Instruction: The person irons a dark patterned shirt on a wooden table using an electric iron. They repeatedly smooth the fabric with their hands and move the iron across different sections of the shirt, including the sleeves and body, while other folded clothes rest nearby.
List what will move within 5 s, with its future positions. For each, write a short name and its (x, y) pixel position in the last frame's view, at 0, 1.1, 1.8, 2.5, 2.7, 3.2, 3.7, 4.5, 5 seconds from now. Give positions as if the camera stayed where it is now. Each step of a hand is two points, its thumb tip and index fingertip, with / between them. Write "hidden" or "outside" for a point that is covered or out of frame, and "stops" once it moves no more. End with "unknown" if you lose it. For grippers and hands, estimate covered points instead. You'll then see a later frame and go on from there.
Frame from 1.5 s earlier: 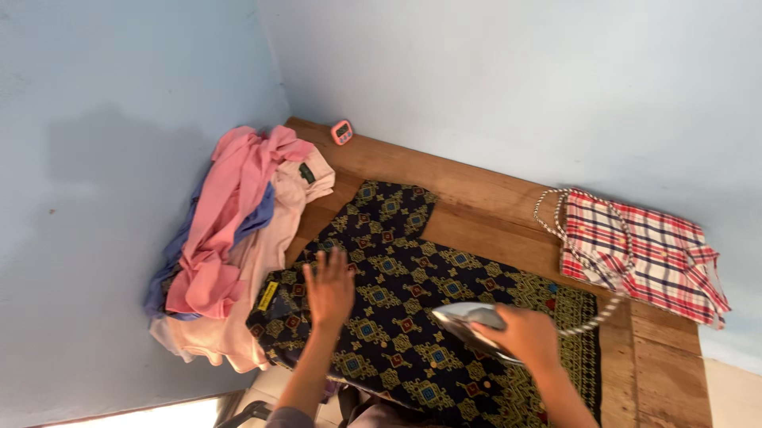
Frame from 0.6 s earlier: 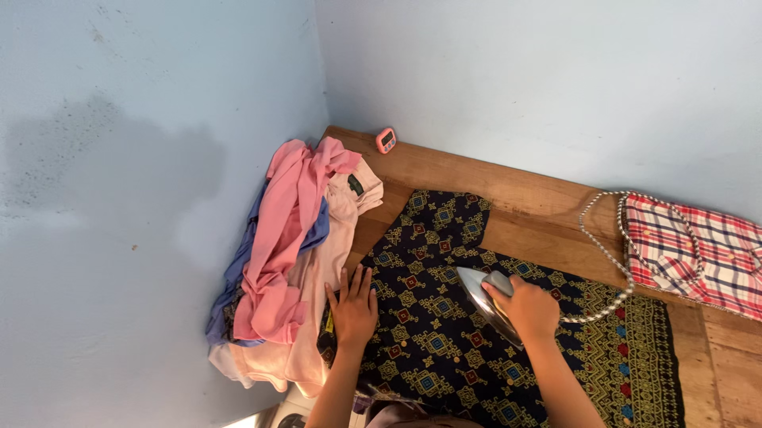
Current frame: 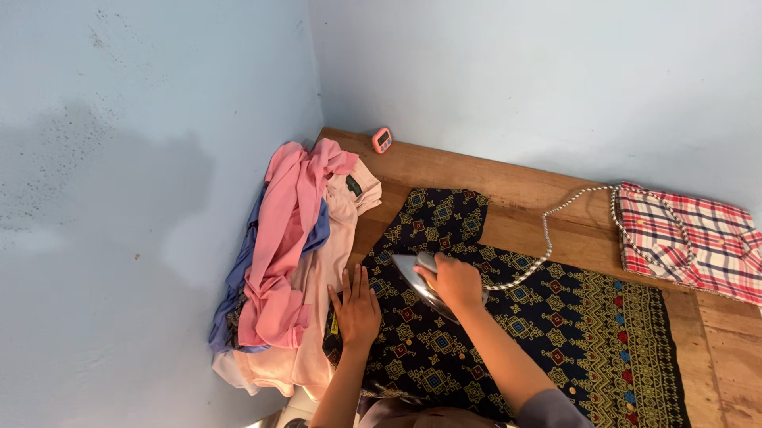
electric iron: (424, 281) (440, 313) (518, 347) (619, 380) (579, 364) (650, 346) (597, 339) (628, 347) (512, 330)
left hand: (372, 291)/(361, 267) (371, 291)/(362, 267) (376, 299)/(374, 270) (457, 319)/(454, 292) (488, 320)/(481, 293) (519, 323)/(509, 294) (519, 323)/(509, 295) (516, 319)/(504, 291) (434, 295)/(426, 272)
right hand: (412, 274)/(437, 270) (432, 312)/(454, 300) (514, 357)/(529, 336) (615, 389)/(629, 369) (573, 371)/(586, 351) (642, 326)/(659, 338) (597, 332)/(614, 341) (628, 334)/(649, 346) (511, 330)/(523, 318)

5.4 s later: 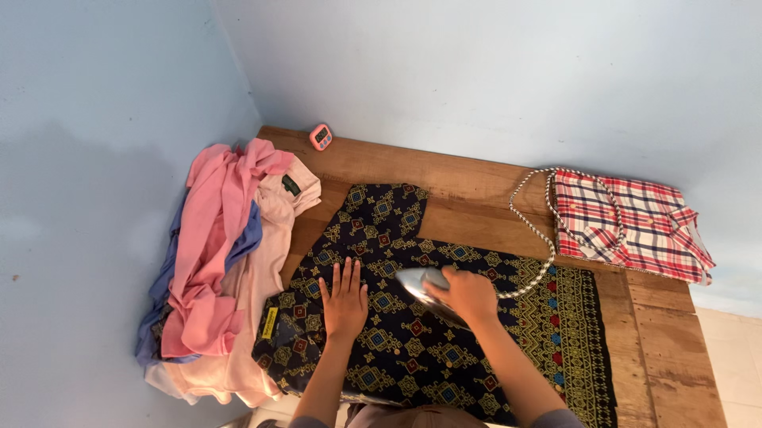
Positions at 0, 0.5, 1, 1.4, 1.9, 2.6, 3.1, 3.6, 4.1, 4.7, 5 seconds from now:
electric iron: (430, 291) (444, 279) (489, 257) (502, 203) (487, 199) (484, 197) (484, 197) (484, 197) (484, 197) (479, 191) (473, 246)
dark patterned shirt: (417, 321) (417, 321) (417, 321) (417, 321) (417, 321) (425, 321) (422, 343) (407, 342) (407, 333) stops
left hand: (363, 285)/(355, 261) (365, 282)/(356, 259) (413, 274)/(406, 249) (417, 275)/(406, 250) (416, 273)/(406, 249) (367, 278)/(352, 257) (370, 323)/(355, 298) (375, 327)/(353, 298) (402, 303)/(394, 271) (421, 299)/(395, 262) (420, 300)/(396, 268)
right hand: (423, 288)/(447, 282) (439, 272)/(463, 268) (488, 251)/(513, 242) (507, 210)/(519, 212) (494, 211)/(500, 205) (515, 300)/(518, 279) (508, 298)/(508, 284) (417, 271)/(414, 246) (466, 269)/(475, 248) (495, 192)/(503, 191) (477, 225)/(487, 225)

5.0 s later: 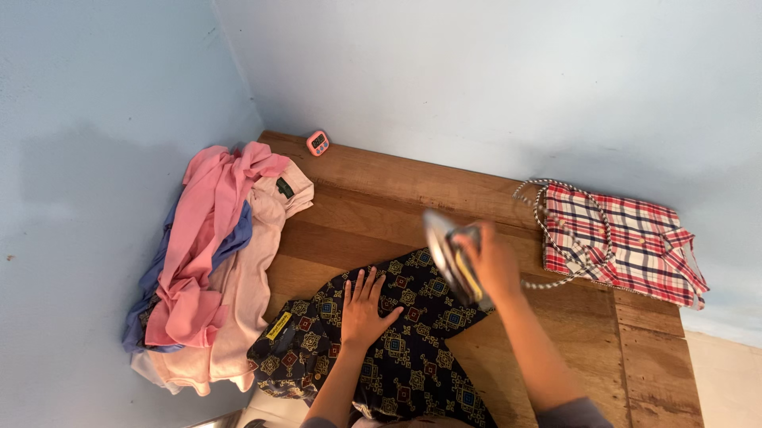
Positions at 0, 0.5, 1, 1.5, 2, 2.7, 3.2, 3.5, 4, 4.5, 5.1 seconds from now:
electric iron: (456, 258) (422, 293) (424, 286) (454, 280) (447, 283) (511, 225) (502, 195) (497, 188) (494, 180) stops
dark patterned shirt: (383, 347) (383, 347) (383, 347) (383, 347) (383, 347) (383, 347) (383, 347) (383, 347) (383, 347) (374, 327) (372, 335)
left hand: (402, 308)/(380, 274) (398, 309)/(374, 270) (392, 301)/(367, 272) (388, 297)/(381, 274) (389, 297)/(381, 273) (390, 298)/(383, 273) (391, 297)/(385, 271) (390, 297)/(383, 271) (389, 294)/(382, 270) (373, 256)/(360, 240) (296, 253)/(290, 240)
right hand: (460, 237)/(471, 238) (405, 282)/(416, 271) (414, 270)/(420, 262) (446, 256)/(456, 251) (438, 266)/(450, 259) (516, 208)/(543, 209) (519, 200)/(527, 197) (514, 190)/(526, 187) (511, 220)/(535, 203) (429, 334)/(439, 315) (435, 318)/(445, 306)

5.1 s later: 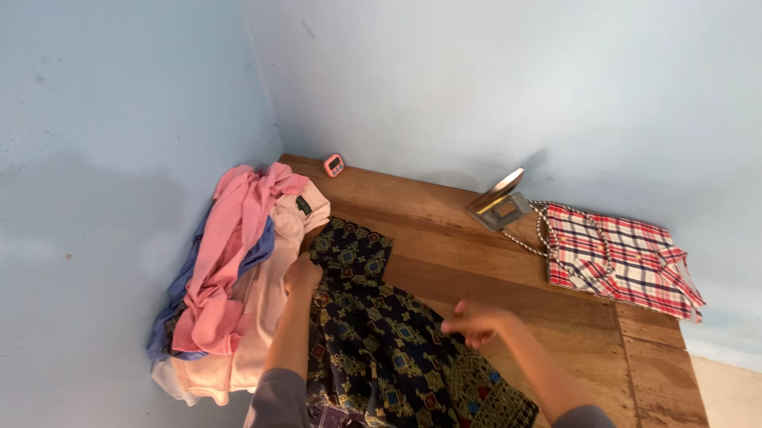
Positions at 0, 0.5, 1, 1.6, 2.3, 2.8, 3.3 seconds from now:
dark patterned shirt: (387, 345) (385, 314) (359, 161) (367, 222) (370, 227) stops
left hand: (313, 267)/(307, 255) (354, 232)/(347, 223) (324, 218)/(318, 200) (361, 317)/(361, 296) (404, 292)/(404, 276) (437, 293)/(433, 273) (443, 301)/(442, 279)
right hand: (447, 327)/(456, 317) (418, 247)/(424, 235) (453, 179)/(458, 169) (387, 302)/(380, 282) (489, 266)/(487, 269) (509, 220)/(527, 210) (506, 211)/(512, 212)

